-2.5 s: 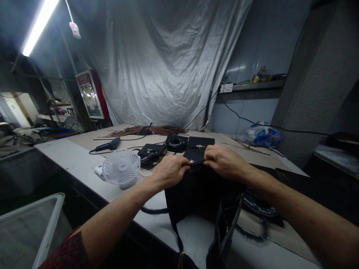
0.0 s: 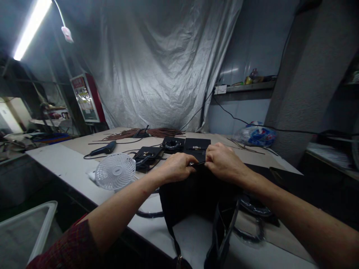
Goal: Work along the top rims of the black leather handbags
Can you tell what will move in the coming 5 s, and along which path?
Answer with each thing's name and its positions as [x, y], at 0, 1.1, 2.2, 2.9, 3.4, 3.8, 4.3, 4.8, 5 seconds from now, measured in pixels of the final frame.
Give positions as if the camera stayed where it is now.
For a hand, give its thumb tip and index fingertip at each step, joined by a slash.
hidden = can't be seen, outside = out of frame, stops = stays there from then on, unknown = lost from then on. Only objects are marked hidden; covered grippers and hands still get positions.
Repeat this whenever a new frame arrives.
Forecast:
black leather handbag: [195, 200] [195, 198] [196, 200] [194, 188] [195, 188] [199, 189] [201, 190] [204, 185] [204, 185]
left hand: [195, 171]/[200, 165] [201, 166]/[201, 164] [207, 168]/[209, 166] [171, 158]/[169, 160] [186, 162]/[190, 154] [196, 162]/[194, 154] [198, 160]/[193, 159] [193, 155]/[192, 155] [193, 155]/[194, 154]
right hand: [207, 161]/[209, 166] [221, 151]/[223, 153] [216, 164]/[217, 167] [213, 156]/[213, 153] [214, 205]/[210, 162] [225, 195]/[222, 180] [229, 187]/[227, 185] [232, 175]/[231, 175] [233, 171]/[231, 173]

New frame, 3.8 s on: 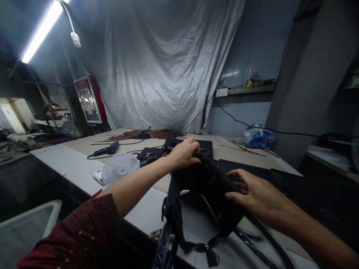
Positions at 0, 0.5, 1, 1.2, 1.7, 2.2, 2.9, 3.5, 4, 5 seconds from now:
left hand: [200, 163]/[197, 155] [202, 161]/[197, 160] [197, 156]/[196, 157] [197, 156]/[198, 156] [196, 155]/[194, 156] stops
right hand: [228, 194]/[225, 180] [233, 187]/[231, 185] [235, 175]/[234, 176] [235, 172]/[234, 173] [231, 170]/[231, 172] [221, 167]/[221, 165] [214, 162]/[214, 162] [212, 151]/[214, 157] [204, 159]/[207, 155] [208, 151]/[210, 157]

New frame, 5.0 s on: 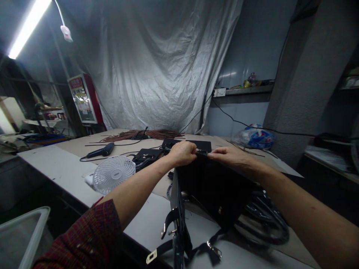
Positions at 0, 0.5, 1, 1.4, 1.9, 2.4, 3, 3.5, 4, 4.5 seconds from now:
black leather handbag: [209, 188] [208, 188] [208, 189] [208, 189] [205, 188] [200, 188] stops
left hand: [195, 156]/[193, 157] [194, 156]/[193, 157] [194, 156]/[193, 157] [196, 159]/[191, 155] [183, 168]/[186, 159] [175, 162]/[180, 159] [180, 162]/[181, 160] [181, 162]/[181, 159] [182, 160]/[180, 158] [184, 160]/[180, 159]
right hand: [209, 153]/[211, 159] [205, 161]/[207, 165] [200, 157]/[201, 161] [201, 157]/[202, 160] [195, 158]/[192, 158] [194, 157]/[193, 157] [186, 158]/[186, 158] [187, 156]/[187, 158] [187, 157]/[186, 161] [188, 156]/[189, 157]

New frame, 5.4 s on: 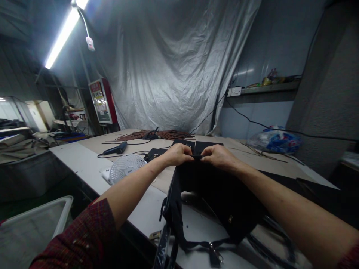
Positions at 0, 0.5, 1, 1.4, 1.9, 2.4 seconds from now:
black leather handbag: [210, 193] [210, 193] [210, 193] [210, 192] [205, 191] [202, 192]
right hand: [203, 160]/[201, 160] [203, 162]/[199, 162] [199, 162]/[198, 163] [200, 160]/[199, 163] [221, 147]/[222, 153] [233, 184]/[237, 179]

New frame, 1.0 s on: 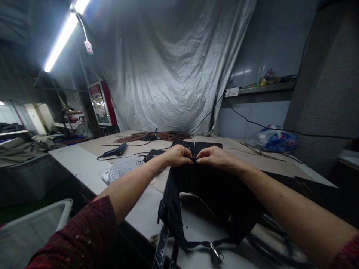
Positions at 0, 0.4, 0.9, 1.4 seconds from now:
black leather handbag: [209, 193] [209, 192] [204, 191] [201, 192]
left hand: [192, 164]/[190, 163] [193, 164]/[191, 163] [192, 161]/[195, 157] [193, 157]/[191, 159]
right hand: [198, 162]/[197, 163] [199, 160]/[198, 163] [219, 148]/[220, 153] [230, 184]/[235, 178]

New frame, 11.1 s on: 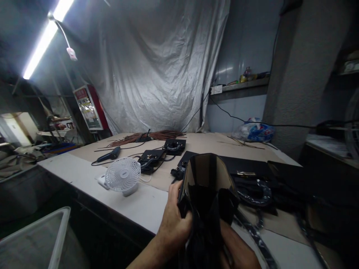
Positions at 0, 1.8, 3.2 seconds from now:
black leather handbag: [206, 208] [186, 211] [187, 210]
left hand: [195, 206]/[188, 181] [158, 193]/[160, 185] [156, 183]/[162, 185]
right hand: [224, 244]/[212, 219] [180, 186]/[176, 184] [164, 177]/[170, 181]

